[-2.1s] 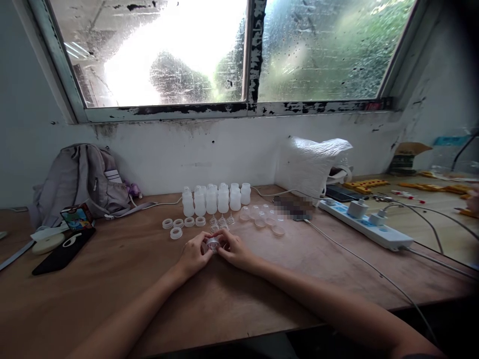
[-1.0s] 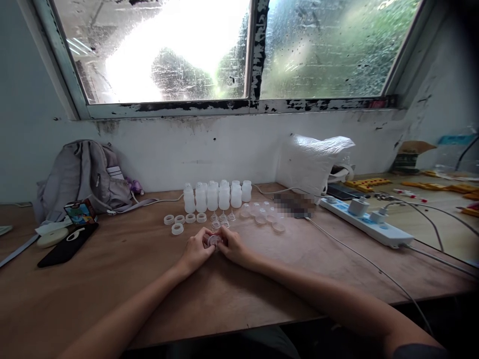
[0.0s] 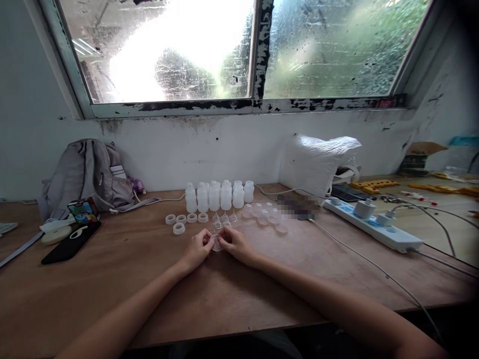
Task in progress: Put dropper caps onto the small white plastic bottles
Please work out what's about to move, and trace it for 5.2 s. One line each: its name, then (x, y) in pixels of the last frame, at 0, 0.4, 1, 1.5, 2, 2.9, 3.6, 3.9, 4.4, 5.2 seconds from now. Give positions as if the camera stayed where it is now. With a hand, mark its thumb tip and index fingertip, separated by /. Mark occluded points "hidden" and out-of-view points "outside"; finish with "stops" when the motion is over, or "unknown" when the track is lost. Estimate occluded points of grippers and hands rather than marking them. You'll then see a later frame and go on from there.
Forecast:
white collar with clear teat: (217, 243) (217, 245) (216, 243) (214, 239) (214, 241) (205, 234) (209, 231) (209, 213) (223, 219) (235, 218)
small white plastic bottle: (238, 196) (238, 196) (238, 196) (238, 196) (238, 196) (238, 197) (233, 208) (224, 234) (224, 235) (232, 232)
left hand: (216, 239)/(213, 243) (218, 241)/(214, 244) (215, 246)/(217, 239) (213, 240)/(216, 237) (207, 234)/(211, 231) (209, 235)/(210, 229) (209, 233)/(209, 227) (206, 210)/(209, 208) (225, 220)/(225, 212) (243, 246)/(238, 237)
right hand: (219, 240)/(217, 240) (219, 242)/(218, 241) (222, 245)/(219, 239) (219, 241)/(217, 233) (219, 236)/(220, 238) (243, 194)/(241, 190) (234, 201)/(237, 188) (223, 230)/(226, 207) (224, 243)/(224, 215) (236, 214)/(235, 217)

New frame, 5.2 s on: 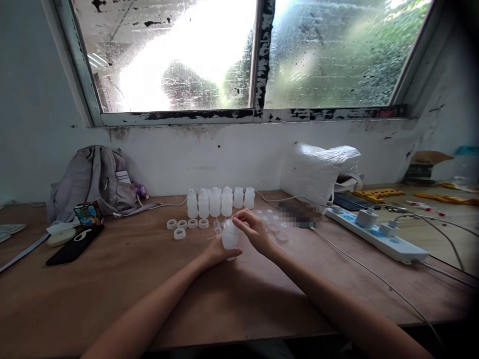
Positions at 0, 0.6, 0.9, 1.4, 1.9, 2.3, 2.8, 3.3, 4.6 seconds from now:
small white plastic bottle: (230, 237) (223, 244) (222, 237) (219, 238) (219, 238) (220, 237) (226, 233) (234, 239) (237, 249)
left hand: (241, 252)/(236, 243) (232, 242)/(232, 229) (225, 233)/(228, 229) (223, 236)/(224, 231) (222, 234)/(225, 232) (224, 235)/(225, 231) (232, 237)/(225, 224) (244, 245)/(234, 231) (249, 248)/(246, 241)
right hand: (235, 220)/(234, 222) (241, 215)/(237, 215) (242, 214)/(239, 214) (239, 218)/(247, 226) (239, 217)/(248, 227) (241, 217)/(250, 229) (236, 219)/(232, 219) (238, 220)/(237, 221) (235, 223)/(235, 224)

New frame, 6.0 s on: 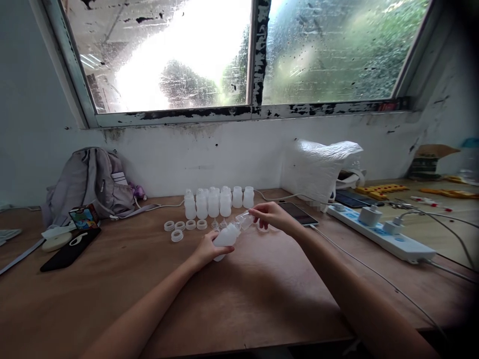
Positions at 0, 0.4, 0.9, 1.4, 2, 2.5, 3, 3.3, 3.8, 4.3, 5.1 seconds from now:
white collar with clear teat: (237, 227) (238, 230) (241, 239) (239, 238) (233, 215) (251, 179) (238, 190) stops
small white plastic bottle: (225, 240) (226, 242) (227, 246) (225, 245) (223, 229) (242, 194) (237, 204) stops
clear dome cap: (246, 219) (245, 226) (245, 237) (243, 236) (236, 210) (253, 174) (238, 187) stops
white screw collar ring: (177, 235) (177, 235) (177, 235) (177, 235) (177, 235) (177, 235) (177, 235) (177, 235) (194, 240) (221, 239) (216, 234)
clear silicone teat: hidden hidden hidden hidden hidden (227, 231) (227, 231) (227, 231) (227, 229) (222, 233) (214, 226)
left hand: (233, 249)/(229, 239) (234, 249)/(231, 237) (234, 254)/(231, 243) (233, 255)/(230, 242) (232, 235)/(224, 224) (221, 234)/(214, 222) (216, 242)/(218, 233) (199, 243)/(202, 235) (199, 243)/(199, 235) (226, 240)/(222, 223) (212, 221)/(213, 226)
right hand: (250, 211)/(251, 219) (244, 215)/(248, 225) (242, 219)/(243, 232) (239, 222)/(241, 234) (234, 217)/(228, 213) (248, 178)/(250, 173) (238, 194)/(240, 187) (237, 193)/(240, 185) (227, 230)/(229, 227) (229, 240)/(221, 232) (228, 230)/(221, 224)

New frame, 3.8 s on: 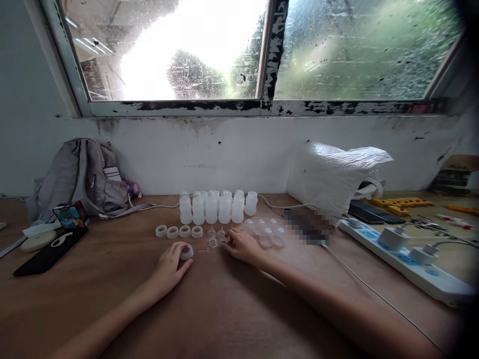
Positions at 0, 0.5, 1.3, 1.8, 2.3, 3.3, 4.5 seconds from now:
white screw collar ring: (186, 252) (216, 253) (210, 247) (209, 250) (221, 245) (218, 244) (219, 250)
clear silicone teat: (223, 241) (217, 248) (208, 240) (208, 247) (221, 242) (218, 242) (220, 247)
left hand: (190, 259)/(190, 248) (220, 260)/(217, 237) (207, 234)/(208, 239) (207, 237)/(208, 242) (219, 247)/(221, 239) (218, 248)/(220, 241) (219, 244)/(218, 248)
right hand: (224, 244)/(226, 239) (224, 258)/(216, 247) (224, 245)/(217, 237) (215, 247)/(213, 246) (225, 243)/(224, 240) (222, 247)/(221, 244) (223, 244)/(222, 247)

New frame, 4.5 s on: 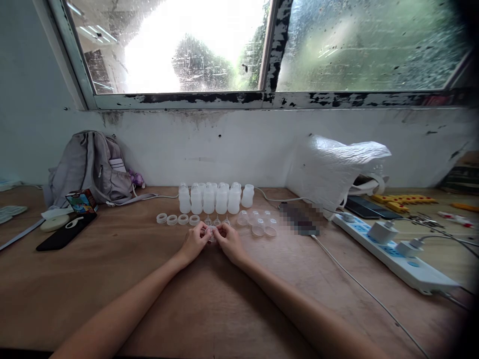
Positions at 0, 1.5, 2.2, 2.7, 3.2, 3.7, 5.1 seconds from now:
small white plastic bottle: (248, 196) (248, 196) (248, 196) (248, 196) (248, 196) hidden (212, 236)
white screw collar ring: (212, 235) (211, 229) (210, 229) (211, 233) (210, 233) (205, 234) (196, 225)
clear silicone teat: (212, 232) (211, 227) (210, 228) (209, 232) (209, 231) (205, 232) (196, 222)
left hand: (211, 230)/(210, 233) (212, 234)/(211, 230) (209, 228)/(209, 226) (209, 230)/(212, 226) (215, 233)/(214, 231) (209, 234)/(209, 233) (197, 222)/(198, 217)
right hand: (215, 230)/(214, 233) (216, 234)/(213, 230) (216, 230)/(216, 217) (219, 227)/(219, 228) (218, 227)/(218, 231) unknown

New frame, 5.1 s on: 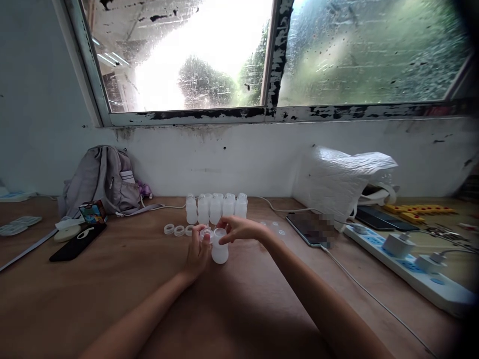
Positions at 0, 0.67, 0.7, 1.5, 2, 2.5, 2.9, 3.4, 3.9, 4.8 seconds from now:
small white plastic bottle: (219, 248) (217, 253) (217, 253) (221, 254) (222, 254) (225, 252) (224, 254) (218, 251) (223, 260) (219, 254)
white screw collar ring: (206, 236) (215, 237) (215, 237) (220, 238) (222, 239) (229, 238) (226, 238) (215, 224) (223, 229) (218, 225)
clear silicone teat: (206, 233) (215, 232) (215, 232) (220, 232) (222, 233) (231, 234) (227, 234) (214, 216) (224, 221) (218, 218)
left hand: (207, 234)/(207, 229) (218, 237)/(214, 229) (218, 237)/(215, 229) (231, 261)/(229, 253) (231, 263)/(230, 253) (232, 265)/(230, 254) (232, 261)/(229, 253) (222, 245)/(229, 249) (228, 254)/(235, 258) (228, 254)/(232, 253)
right hand: (221, 245)/(219, 231) (228, 253)/(215, 233) (228, 251)/(215, 231) (220, 237)/(221, 233) (220, 237)/(220, 234) (222, 229)/(229, 229) (224, 231)/(232, 232) (222, 221)/(214, 212) (216, 228)/(207, 224) (209, 226)/(206, 218)

